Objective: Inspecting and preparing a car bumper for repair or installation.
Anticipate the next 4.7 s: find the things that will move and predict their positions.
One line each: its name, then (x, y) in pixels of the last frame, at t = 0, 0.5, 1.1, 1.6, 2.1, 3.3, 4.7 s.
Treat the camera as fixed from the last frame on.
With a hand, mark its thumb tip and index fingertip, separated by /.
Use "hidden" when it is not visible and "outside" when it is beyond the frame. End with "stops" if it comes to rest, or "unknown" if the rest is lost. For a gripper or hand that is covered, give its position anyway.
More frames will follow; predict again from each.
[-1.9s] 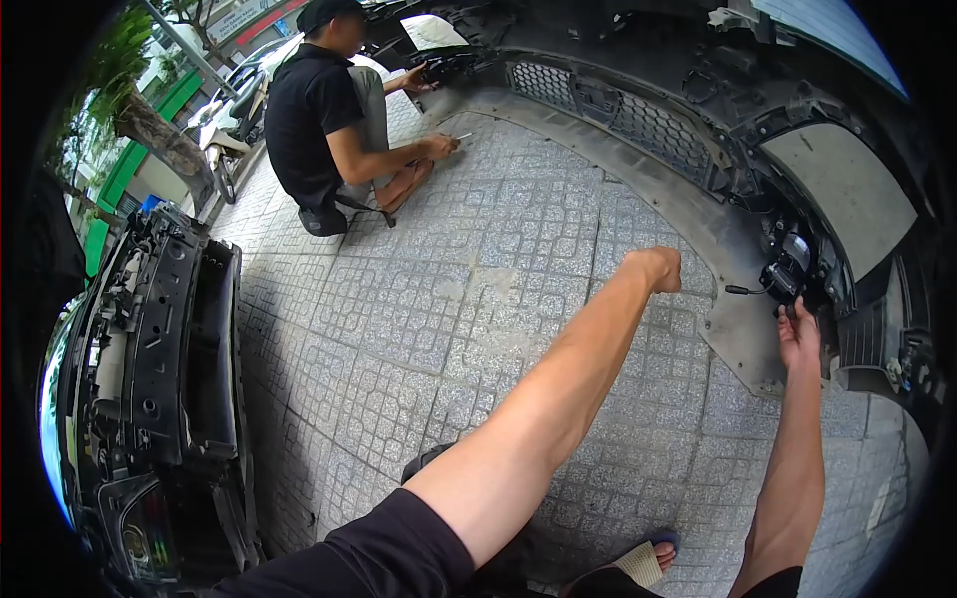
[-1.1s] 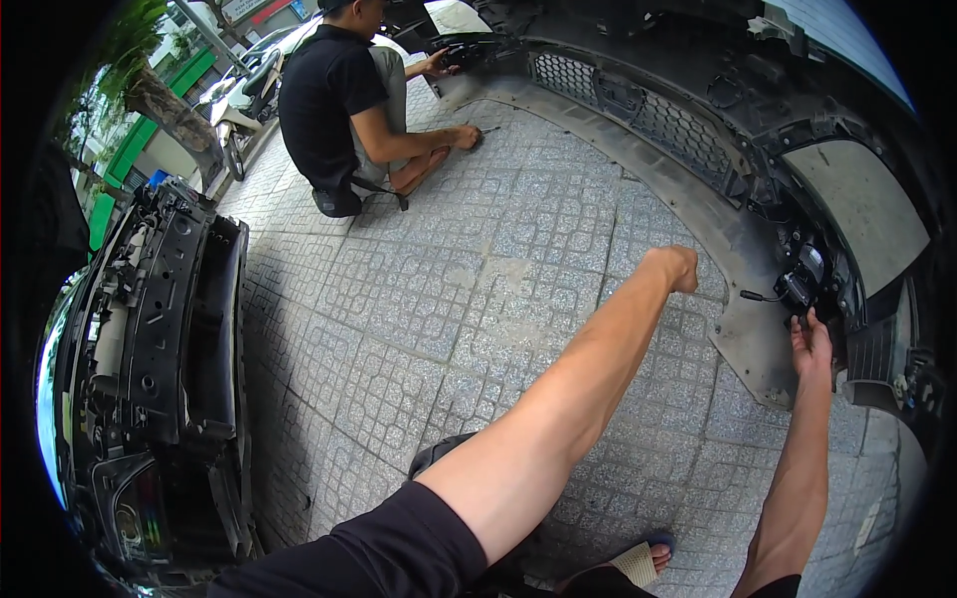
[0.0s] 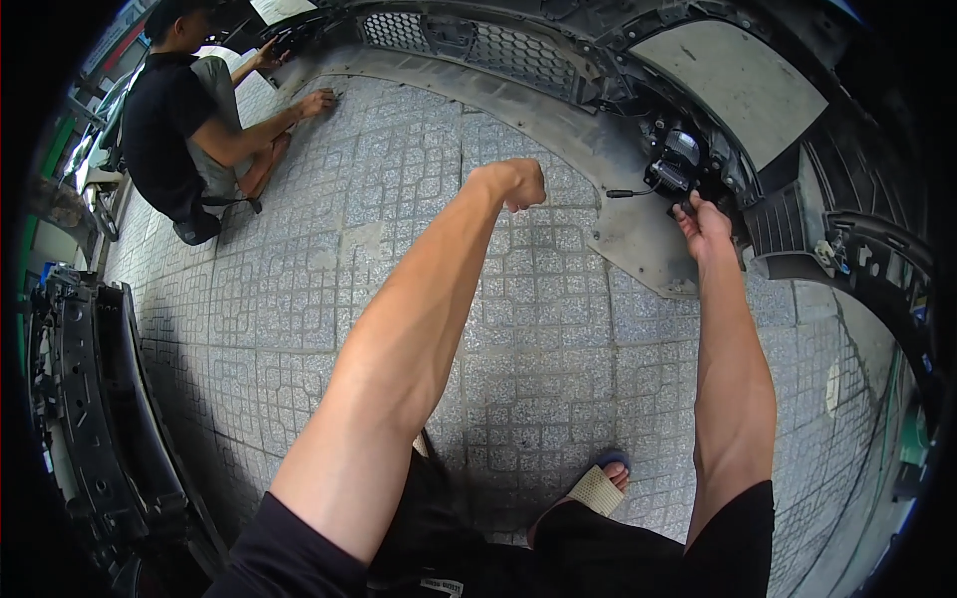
stubby blue screwdriver: (688, 208) (692, 214) (692, 210) (693, 209) (693, 211) (648, 265) (596, 268)
left hand: (532, 199)/(534, 202) (536, 200)/(534, 196) (528, 199)/(527, 195) (529, 200)/(527, 196) (528, 199)/(527, 196) (528, 191)/(524, 191) (489, 193)/(489, 199)
right hand: (691, 191)/(690, 198) (694, 194)/(692, 201) (694, 192)/(692, 199) (697, 191)/(695, 198) (697, 193)/(694, 200) (641, 254)/(645, 261) (593, 270)/(597, 262)

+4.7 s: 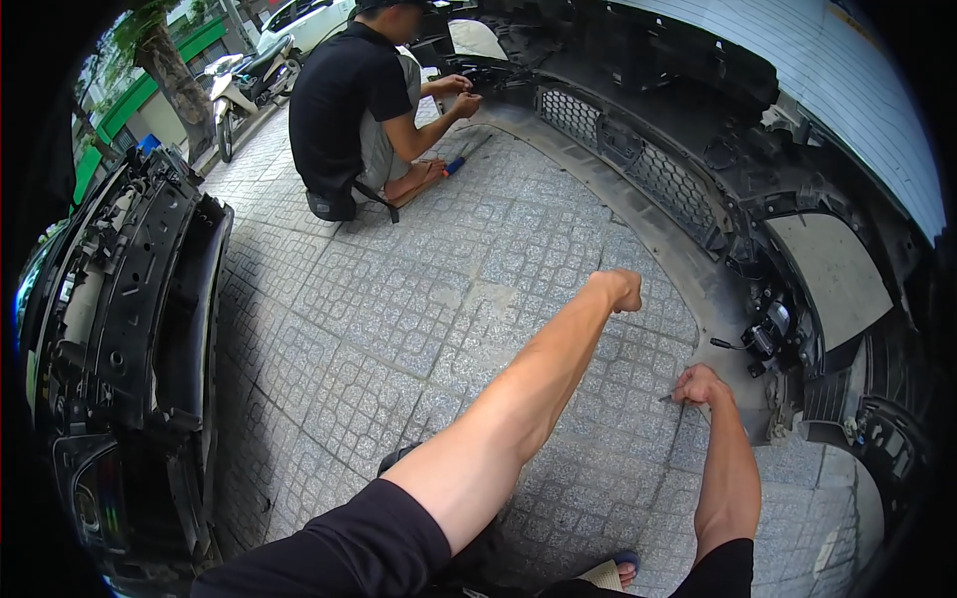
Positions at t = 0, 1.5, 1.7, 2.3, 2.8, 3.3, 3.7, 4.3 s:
stubby blue screwdriver: (676, 396) (654, 405) (656, 404) hidden hidden hidden (644, 367) hidden
right hand: (673, 397)/(678, 391) (649, 405)/(659, 402) (657, 411)/(662, 402) (650, 415)/(656, 407) (654, 413)/(654, 410) (647, 403)/(648, 405) (644, 345)/(637, 360) (645, 402)/(654, 400)

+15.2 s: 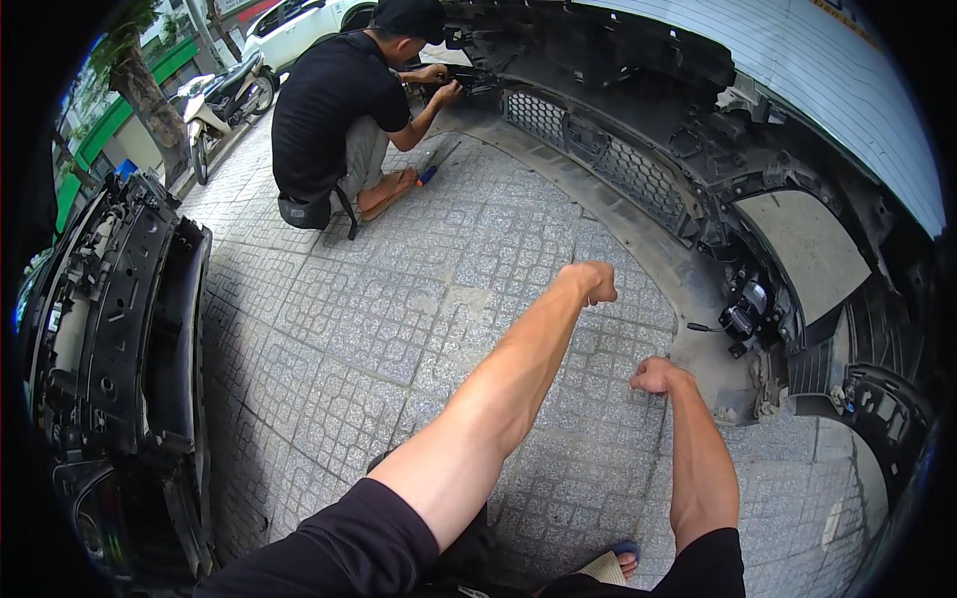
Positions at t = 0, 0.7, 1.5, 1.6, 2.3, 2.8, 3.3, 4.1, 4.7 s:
stubby blue screwdriver: hidden hidden hidden hidden hidden hidden (658, 396) (610, 400) (610, 400)
right hand: (633, 388)/(640, 378) (635, 386)/(641, 379) (633, 388)/(640, 380) (634, 389)/(641, 380) (635, 387)/(642, 377) (636, 384)/(645, 375) (634, 386)/(638, 386) (624, 309)/(625, 313) (553, 517)/(581, 487)

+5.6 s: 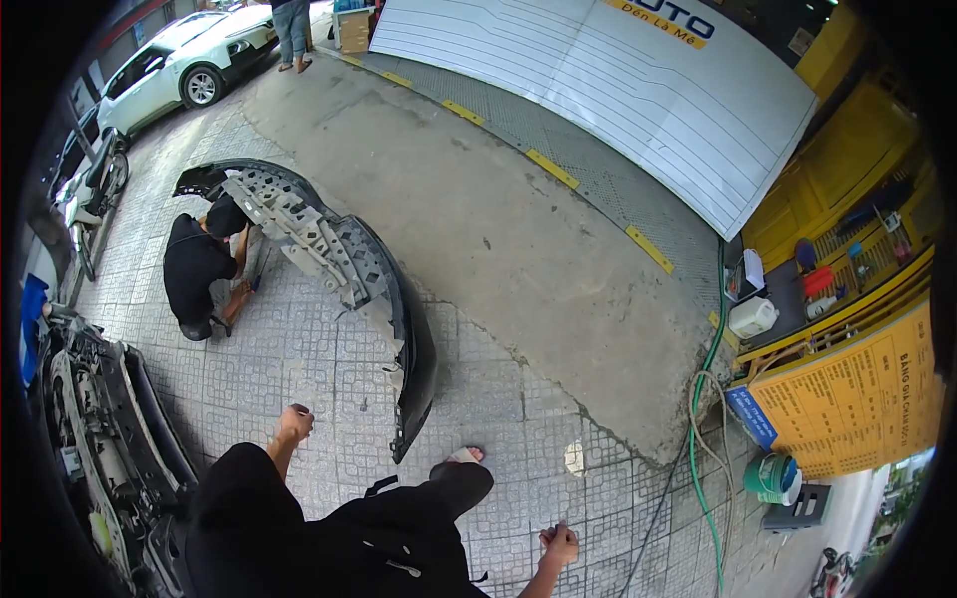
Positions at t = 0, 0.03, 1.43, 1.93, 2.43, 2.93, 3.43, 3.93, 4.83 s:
left hand: (304, 418)/(302, 416) (309, 413)/(307, 411) (483, 286)/(487, 291) (344, 149)/(347, 155) (344, 137)/(344, 141) (262, 114)/(262, 119) (262, 108)/(265, 113) (251, 133)/(254, 135) (226, 103)/(229, 105)
right hand: (555, 529)/(554, 530) (567, 519)/(564, 522) (544, 136)/(544, 138) (493, 120)/(494, 123) (401, 67)/(403, 70) (355, 61)/(356, 65) (285, 64)/(285, 66) (241, 88)/(241, 90) (135, 205)/(135, 212)

